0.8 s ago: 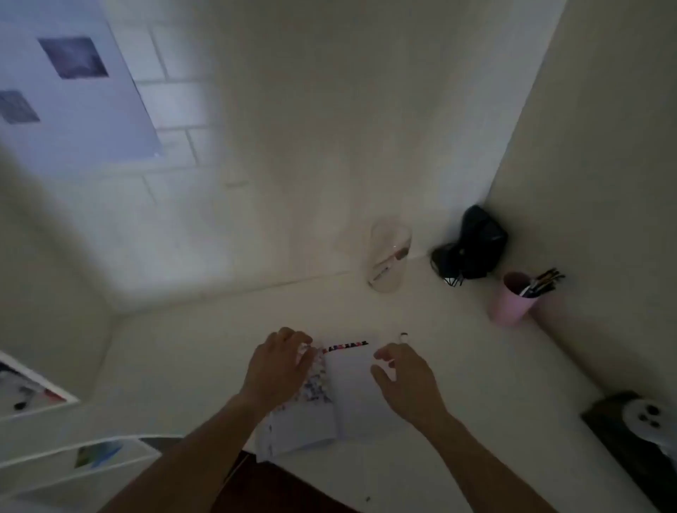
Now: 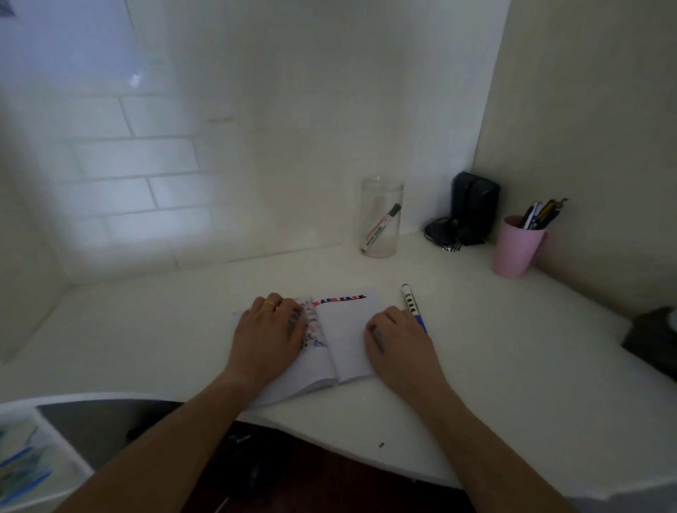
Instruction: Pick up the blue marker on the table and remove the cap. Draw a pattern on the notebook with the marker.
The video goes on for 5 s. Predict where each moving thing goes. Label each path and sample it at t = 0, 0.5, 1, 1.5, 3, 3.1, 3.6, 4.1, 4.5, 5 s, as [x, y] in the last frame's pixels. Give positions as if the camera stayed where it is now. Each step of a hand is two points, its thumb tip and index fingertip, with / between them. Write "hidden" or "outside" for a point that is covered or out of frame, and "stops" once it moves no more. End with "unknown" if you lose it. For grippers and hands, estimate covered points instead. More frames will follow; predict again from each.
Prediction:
white marker with blue ends: [413, 306] [413, 306] [384, 289] [356, 274] [387, 269] [388, 267] [431, 261] [414, 271] [416, 277] [417, 278]
blue marker cap: [421, 323] [421, 323] [379, 307] [343, 294] [343, 270] [347, 269] [310, 258] [334, 278] stops
left hand: [301, 319]/[293, 321] [302, 320]/[292, 323] [304, 320]/[294, 320] [309, 277]/[300, 284] [342, 263]/[333, 284] [343, 261]/[335, 287] [322, 253]/[314, 277] [333, 281]/[344, 284] stops
right hand: [371, 330]/[375, 333] [368, 331]/[372, 334] [406, 303]/[403, 286] [343, 264]/[343, 259] [352, 253]/[348, 270] [353, 253]/[348, 268] [396, 250]/[389, 248] [376, 271]/[376, 273] [376, 281]/[376, 282] [378, 283]/[378, 286]

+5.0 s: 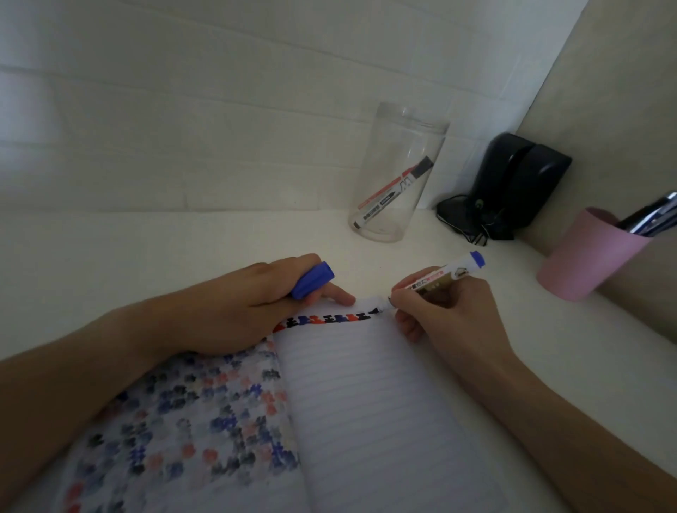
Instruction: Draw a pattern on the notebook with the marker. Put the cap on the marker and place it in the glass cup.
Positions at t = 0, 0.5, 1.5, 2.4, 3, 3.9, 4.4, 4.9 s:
white marker with blue ends: [434, 281] [438, 282] [440, 279] [457, 307] [438, 295] [402, 324] [397, 324] [399, 311]
blue marker cap: [312, 280] [312, 280] [312, 280] [297, 247] [316, 265] [325, 290] [320, 288] [386, 248]
left hand: [310, 287]/[329, 291] [310, 289]/[329, 293] [311, 289]/[327, 294] [305, 252]/[309, 270] [324, 279]/[330, 254] [333, 305]/[347, 275] [333, 299]/[341, 281] [340, 289]/[347, 211]
right hand: [396, 294]/[395, 300] [398, 296]/[396, 299] [399, 294]/[398, 300] [427, 294]/[428, 302] [447, 317]/[420, 289] [401, 344]/[393, 309] [392, 344]/[389, 311] [378, 289]/[409, 204]

